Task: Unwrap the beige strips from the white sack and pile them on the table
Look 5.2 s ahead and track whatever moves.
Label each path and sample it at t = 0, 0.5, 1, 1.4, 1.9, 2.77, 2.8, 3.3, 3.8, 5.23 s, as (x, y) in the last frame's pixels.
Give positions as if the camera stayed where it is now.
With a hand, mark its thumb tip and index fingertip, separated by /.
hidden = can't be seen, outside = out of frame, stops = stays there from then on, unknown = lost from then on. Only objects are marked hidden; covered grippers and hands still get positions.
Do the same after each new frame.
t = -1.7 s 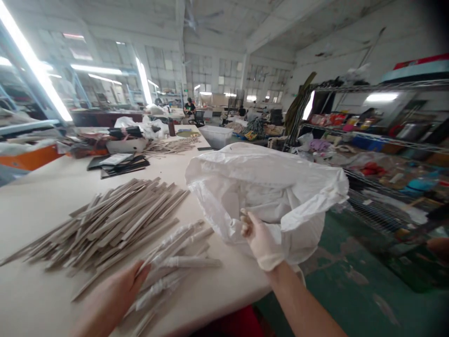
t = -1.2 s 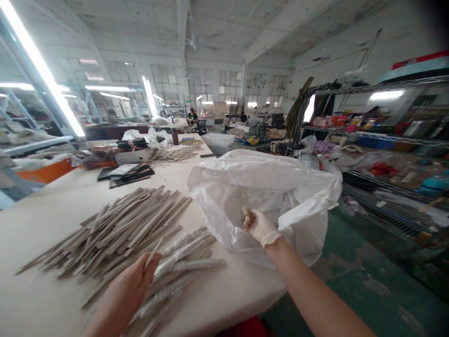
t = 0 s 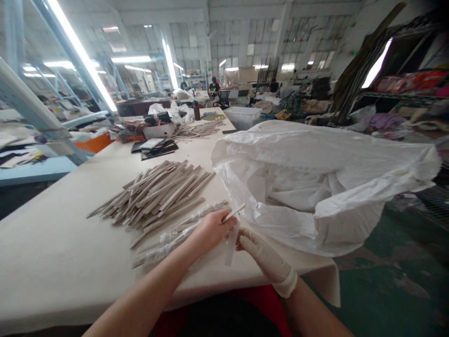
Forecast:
beige strip: (224, 220) (224, 221) (225, 227) (213, 246) (209, 248) (216, 246) (216, 244) (198, 221) hidden hidden
clear plastic sleeve: (232, 243) (237, 240) (227, 252) (241, 239) (232, 238) (225, 242) (221, 243) (203, 220) hidden hidden
clear plastic sleeve: hidden hidden hidden hidden hidden hidden hidden hidden (248, 228) (262, 206)
left hand: (235, 220)/(232, 230) (232, 221)/(229, 229) (234, 225)/(231, 232) (227, 247)/(220, 255) (224, 246)/(221, 245) (207, 252)/(207, 253) (206, 251)/(207, 252) (196, 222)/(196, 220) (248, 217)/(249, 228) (207, 243)/(204, 245)
right hand: (234, 242)/(228, 242) (231, 239)/(239, 247) (224, 256)/(227, 263) (249, 221)/(250, 233) (236, 233)/(237, 243) (237, 227)/(209, 235) (231, 230)/(207, 237) (278, 182)/(270, 186) (251, 226)/(244, 236) (252, 208)/(249, 213)

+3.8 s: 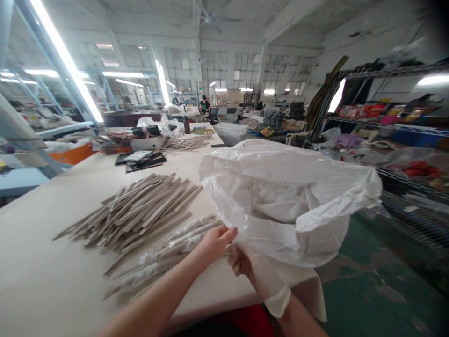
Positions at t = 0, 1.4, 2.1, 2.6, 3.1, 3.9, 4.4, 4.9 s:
beige strip: hidden (194, 255) (200, 257) (194, 262) (180, 239) hidden hidden hidden
clear plastic sleeve: (233, 243) (246, 220) (217, 243) (208, 253) (189, 233) hidden hidden hidden
clear plastic sleeve: hidden hidden hidden hidden hidden (230, 249) (229, 238) (230, 230)
left hand: (232, 231)/(234, 242) (191, 262)/(187, 264) (200, 263)/(197, 263) (192, 265)/(187, 276) (180, 238)/(174, 248) (230, 235)/(229, 240) (166, 216)/(169, 217) (156, 215)/(155, 214)
right hand: (235, 241)/(228, 252) (236, 222)/(233, 227) (211, 247)/(211, 259) unknown

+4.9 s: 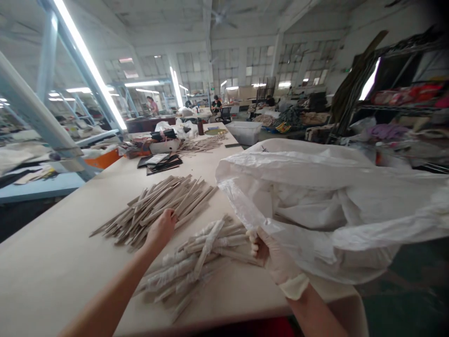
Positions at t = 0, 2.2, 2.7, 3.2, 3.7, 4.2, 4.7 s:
beige strip: hidden hidden (216, 235) (254, 222) (258, 238) (249, 235) (251, 239)
clear plastic sleeve: hidden hidden (273, 219) (256, 240) (267, 267) (258, 254) (256, 262)
left hand: (176, 217)/(175, 216) (190, 235)/(190, 240) (223, 242)/(222, 252) (264, 226)/(262, 228) (264, 242)/(264, 244) (254, 240)/(252, 245) (255, 244)/(252, 249)
right hand: (256, 228)/(251, 233) (300, 192)/(302, 198) (277, 213)/(273, 215) (255, 238)/(251, 245) (264, 243)/(251, 246) (261, 245)/(254, 254) (251, 250)/(252, 260)

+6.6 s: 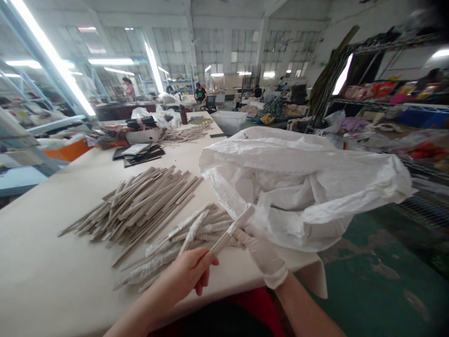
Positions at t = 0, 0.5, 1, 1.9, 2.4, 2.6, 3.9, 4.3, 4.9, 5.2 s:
bunch of plastic-sleeved beige strips: (175, 251) (175, 251) (175, 251) (184, 268) (124, 265) outside outside outside hidden hidden
clear plastic sleeve: (242, 220) (227, 235) (211, 248) hidden hidden hidden hidden hidden hidden hidden
clear plastic sleeve: hidden hidden hidden hidden hidden (177, 297) (136, 332) outside (185, 334) outside
left hand: (211, 256)/(213, 271) (208, 256)/(207, 273) (202, 258)/(202, 276) (187, 288)/(191, 245) (127, 283)/(131, 260) outside unknown
right hand: (234, 231)/(236, 240) (224, 237)/(225, 255) unknown

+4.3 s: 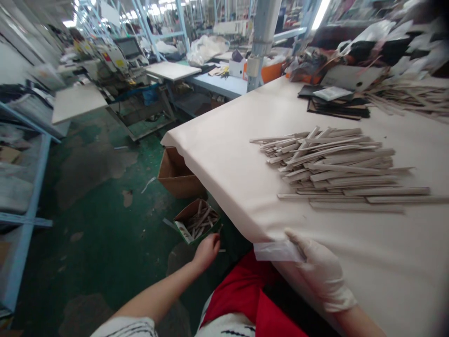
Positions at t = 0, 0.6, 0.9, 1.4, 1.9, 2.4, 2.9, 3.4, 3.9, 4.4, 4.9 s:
beige strip: (358, 207) (358, 207) (358, 207) (365, 216) (424, 297) outside outside outside outside outside outside
left hand: (221, 245)/(223, 242) outside outside (369, 218)/(361, 216) (402, 291)/(383, 287) (396, 291)/(377, 290) (397, 289)/(373, 286) (414, 314)/(394, 308) (410, 300)/(391, 295) (398, 282)/(376, 279) (340, 193)/(333, 193)
right hand: (289, 251)/(289, 232) outside/(360, 319) outside outside outside outside outside outside/(411, 320) outside/(403, 308) outside/(397, 294) unknown

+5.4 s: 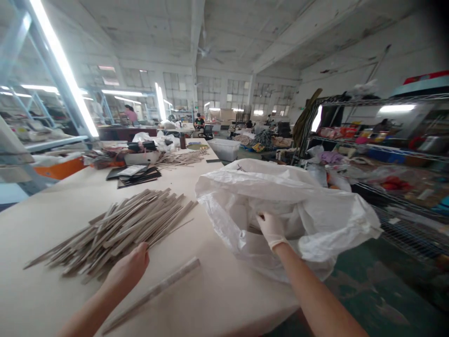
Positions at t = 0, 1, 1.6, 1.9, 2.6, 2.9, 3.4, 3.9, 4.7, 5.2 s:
beige strip: hidden (205, 266) (189, 281) (185, 287) (158, 278) (169, 276) stops
beige strip: (147, 248) (211, 254) (196, 278) (181, 287) (158, 270) (161, 271) (195, 253) (216, 257) (215, 271) (213, 288)
clear plastic sleeve: hidden hidden hidden hidden hidden hidden (239, 258) outside outside outside
left hand: (153, 257)/(153, 258) (218, 257)/(215, 261) (203, 278)/(202, 286) (191, 286)/(192, 293) (156, 282)/(161, 274) (159, 276)/(165, 269) (203, 249)/(205, 255) (224, 263)/(222, 267) (219, 280)/(217, 287) (216, 301)/(218, 302)
right hand: (256, 215)/(257, 216) (227, 258)/(224, 266) (215, 258)/(215, 271) (211, 263)/(212, 277) (253, 223)/(246, 223) (256, 202)/(250, 205) (235, 263)/(230, 255) (212, 299)/(219, 304) (202, 328)/outside unknown

